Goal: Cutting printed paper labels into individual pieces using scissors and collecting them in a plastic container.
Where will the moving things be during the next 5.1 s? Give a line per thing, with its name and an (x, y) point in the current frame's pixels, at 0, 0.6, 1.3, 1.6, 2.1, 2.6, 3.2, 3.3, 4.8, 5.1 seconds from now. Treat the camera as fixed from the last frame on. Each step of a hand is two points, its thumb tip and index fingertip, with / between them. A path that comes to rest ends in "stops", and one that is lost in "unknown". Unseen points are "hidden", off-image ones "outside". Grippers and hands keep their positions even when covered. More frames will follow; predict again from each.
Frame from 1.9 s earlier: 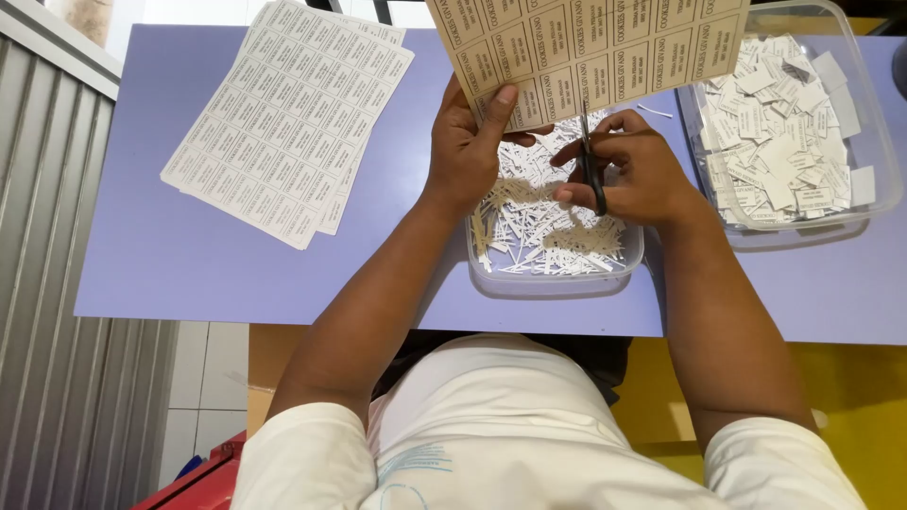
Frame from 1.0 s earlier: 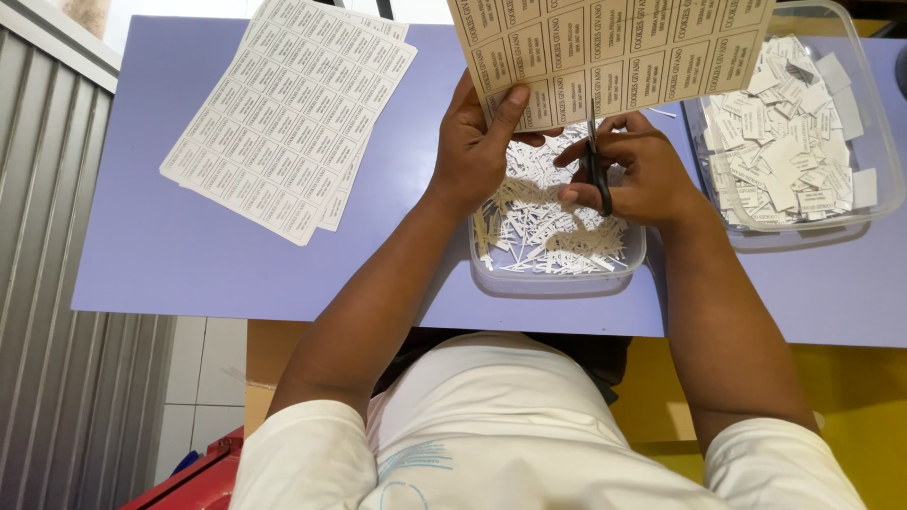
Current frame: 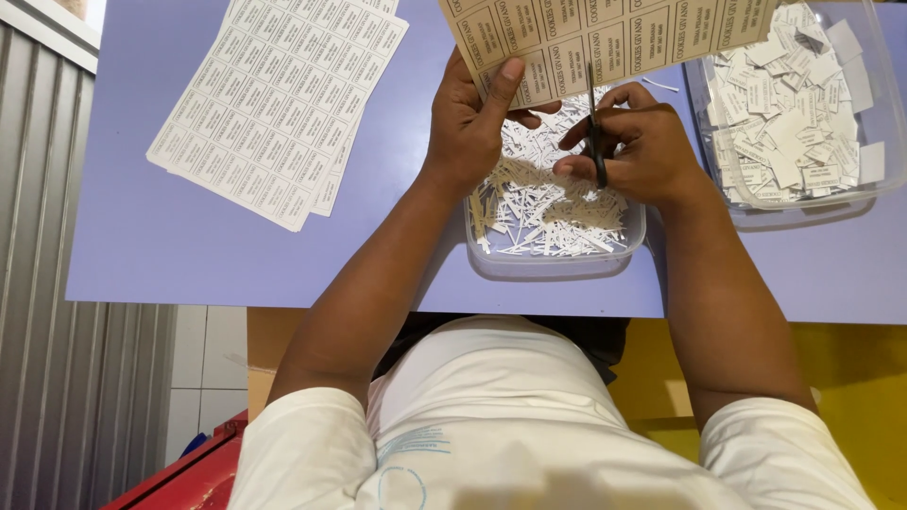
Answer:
black-handled scissors: (595, 132) (601, 129) (604, 133) (600, 137) (604, 141) (602, 142) (604, 146) (604, 148) (596, 155) (625, 167)
printed label sheet: (602, 34) (616, 46) (603, 59) (564, 65) (563, 72) (576, 73) (572, 81) (572, 82) (556, 87) (571, 87)
left hand: (517, 68)/(515, 43) (528, 77)/(526, 51) (531, 76)/(530, 43) (548, 79)/(543, 58) (556, 89)/(549, 67) (563, 91)/(550, 72) (570, 90)/(551, 76) (570, 89)/(550, 77) (545, 42)/(523, 2) (550, 48)/(549, 17)
right hand: (561, 175)/(589, 168) (562, 172)/(578, 152) (563, 169)/(575, 142) (561, 179)/(571, 142) (566, 182)/(578, 151) (565, 191)/(589, 173) (569, 190)/(606, 171) (568, 188)/(619, 172) (570, 202)/(603, 186) (594, 219)/(620, 200)

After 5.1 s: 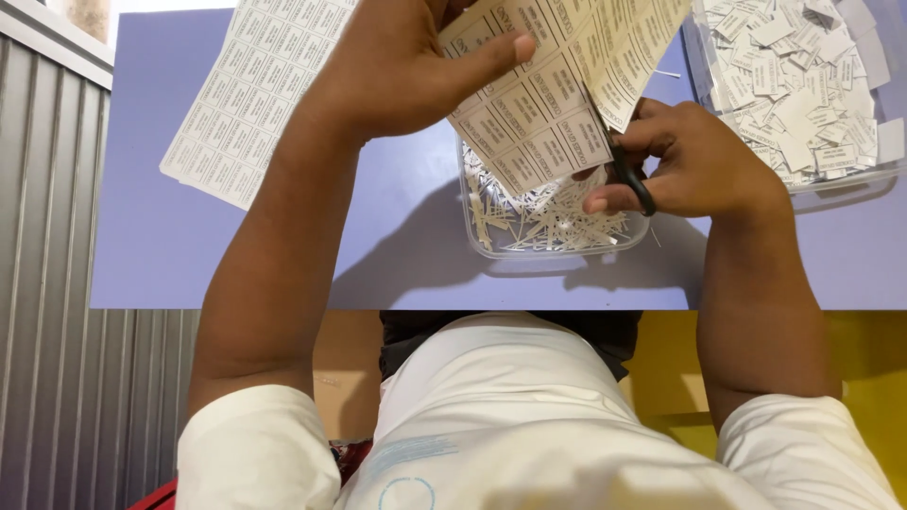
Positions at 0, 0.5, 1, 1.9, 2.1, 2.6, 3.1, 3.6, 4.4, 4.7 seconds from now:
black-handled scissors: (621, 159) (662, 217) (641, 200) (643, 218) (640, 211) (634, 200) (627, 190) (623, 187) (618, 171) (617, 166)
printed label sheet: (553, 82) (536, 98) (545, 114) (559, 130) (566, 126) (586, 120) (582, 123) (569, 137) (555, 163) (556, 169)
left hand: (529, 45)/(526, 14) (528, 76)/(552, 5) (524, 94)/(542, 21) (541, 99)/(561, 24) (545, 101)/(568, 21) (565, 101)/(595, 15) (568, 96)/(596, 23) (562, 105)/(599, 28) (559, 121)/(601, 49) (560, 126)/(605, 61)
right hand: (592, 213)/(618, 193) (641, 270)/(635, 242) (629, 262)/(623, 231) (646, 284)/(637, 261) (642, 279)/(637, 252) (621, 258)/(638, 233) (605, 249)/(619, 215) (599, 245)/(602, 210) (594, 229)/(588, 197) (589, 223)/(591, 195)

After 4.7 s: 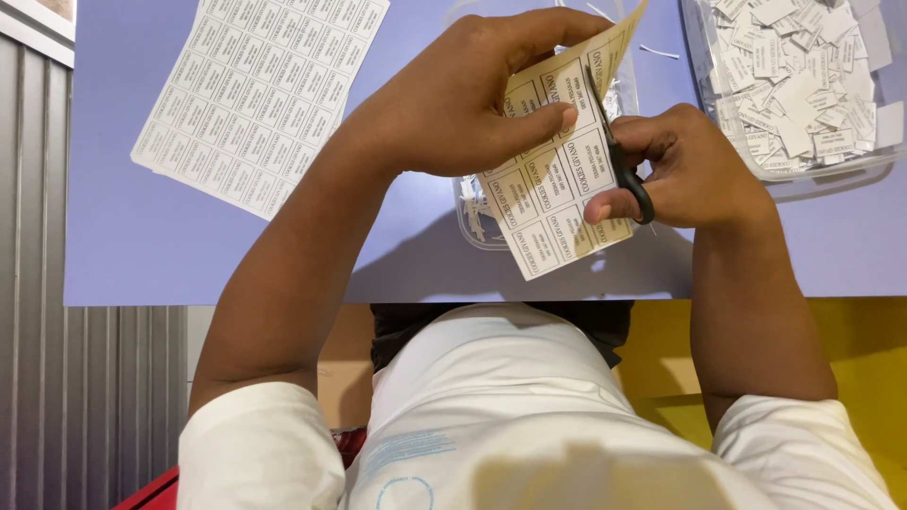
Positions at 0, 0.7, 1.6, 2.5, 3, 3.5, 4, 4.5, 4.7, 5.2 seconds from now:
black-handled scissors: (616, 153) (604, 139) (587, 129) (671, 20) (748, 6) (716, 32) (636, 63) (734, 28) (699, 37) (784, 21)
printed label sheet: (556, 159) (544, 160) (541, 175) (556, 44) outside (603, 28) (549, 50) (577, 99) (568, 96) (609, 19)
left hand: (560, 112)/(610, 41) (555, 112)/(597, 20) (551, 121)/outside (509, 4)/outside (479, 15)/outside (535, 62)/(520, 42) (532, 36)/(534, 33) (561, 107)/(559, 91) (557, 90)/(552, 80) (566, 101)/(569, 47)
right hand: (587, 213)/(589, 183) (571, 193)/(589, 177) (559, 181)/(572, 171) (601, 52)/(618, 22) outside (660, 24)/(679, 12) (583, 95)/(602, 80) (652, 36)/(660, 35) (617, 52)/(641, 32) (704, 10)/(715, 8)

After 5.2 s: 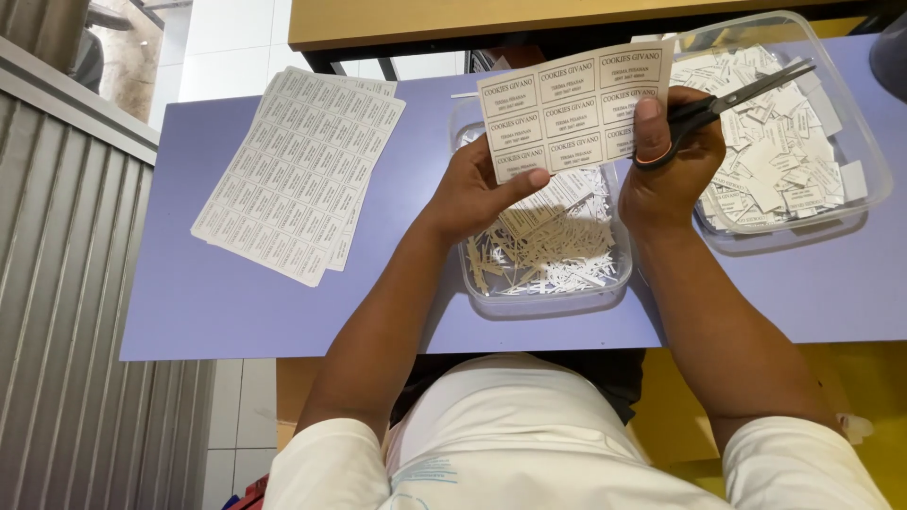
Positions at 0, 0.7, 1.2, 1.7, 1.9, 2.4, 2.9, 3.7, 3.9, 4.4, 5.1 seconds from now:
black-handled scissors: (711, 109) (618, 136) (582, 161) (585, 169) (573, 172) (574, 172) (574, 176) (638, 145) (618, 153) (625, 147) (632, 148)
printed label sheet: (574, 113) (492, 83) (483, 76) (496, 89) (499, 94) (493, 99) (496, 114) (524, 133) (534, 126) (526, 113) (525, 116)
left hand: (544, 175)/(546, 134) (490, 127)/(478, 98) (479, 122)/(478, 109) (492, 131)/(488, 116) (490, 133)/(487, 119) (504, 146)/(499, 137) (515, 153)/(513, 145) (517, 150)/(520, 139) (520, 153)/(522, 138) (519, 151)/(515, 145) (515, 153)/(514, 149)
right hand: (647, 104)/(658, 101) (559, 173)/(574, 132) (545, 203)/(557, 176) (551, 211)/(551, 179) (541, 204)/(550, 179) (540, 203)/(550, 179) (541, 204)/(552, 180) (577, 170)/(593, 151) (564, 169)/(584, 172) (571, 167)/(586, 155) (576, 159)/(589, 154)

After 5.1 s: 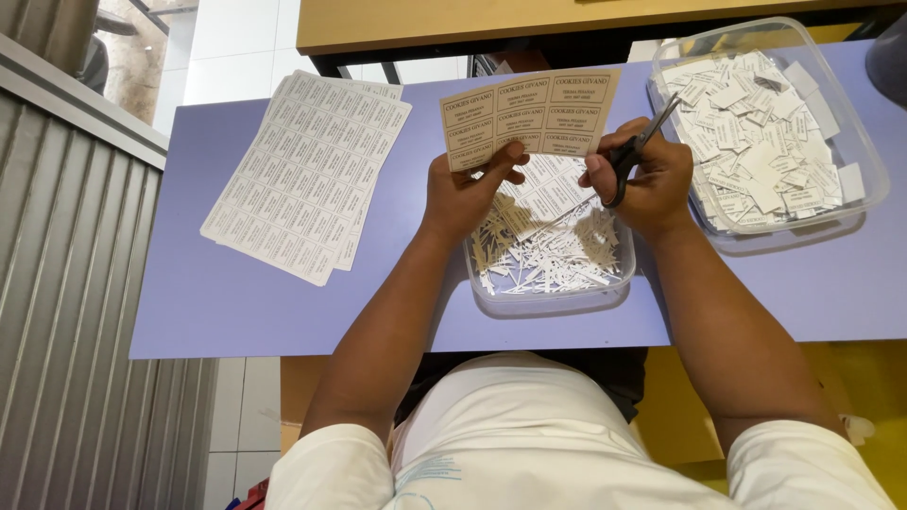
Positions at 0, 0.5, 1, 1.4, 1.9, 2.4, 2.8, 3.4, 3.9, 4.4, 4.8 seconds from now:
black-handled scissors: (635, 147) (628, 143) (626, 145) (623, 147) (616, 146) (579, 172) (583, 169) stops
printed label sheet: (530, 116) (532, 120) (530, 106) (524, 119) (476, 86) (484, 88) (496, 92) (498, 91) (497, 95) stops
left hand: (520, 152)/(519, 148) (523, 152)/(524, 149) (530, 159)/(531, 160) (533, 155)/(533, 156) (495, 120)/(499, 114) (505, 125)/(500, 111) (512, 131)/(507, 121) (514, 134)/(511, 122) (514, 133)/(510, 121) (517, 140)/(519, 135) (518, 136)/(522, 132)
right hand: (580, 158)/(593, 154) (575, 154)/(591, 148) (575, 154)/(589, 151) (576, 157)/(589, 153) (563, 174)/(574, 162) (546, 211)/(553, 191) (550, 208)/(553, 182) (550, 209)/(553, 182) (547, 204)/(568, 195) (550, 199)/(563, 181) (548, 196)/(563, 181)

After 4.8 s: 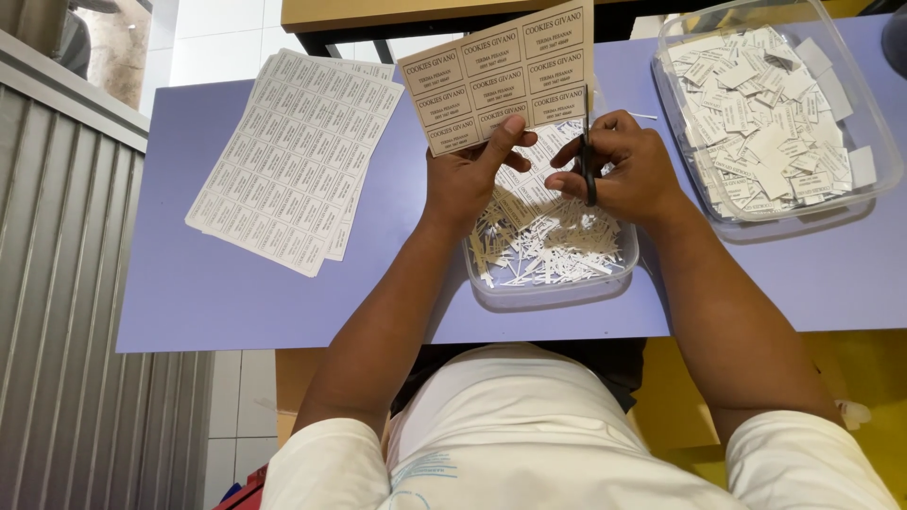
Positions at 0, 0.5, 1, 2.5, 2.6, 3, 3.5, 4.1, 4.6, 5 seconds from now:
black-handled scissors: (587, 149) (588, 147) (592, 143) (600, 140) (600, 139) (607, 138) stops
printed label sheet: (500, 78) (499, 79) (509, 78) (523, 92) (523, 91) (531, 99) (538, 104) stops
left hand: (518, 118)/(521, 114) (516, 125)/(520, 120) (523, 125)/(526, 127) (534, 140)/(532, 131) (535, 141)/(532, 131) (542, 145)/(535, 132) (545, 149)/(539, 137) stops
right hand: (549, 183)/(564, 167) (550, 182)/(564, 169) (553, 184)/(567, 167) (558, 176)/(567, 146) (558, 176)/(567, 146) (562, 172)/(571, 142) stops

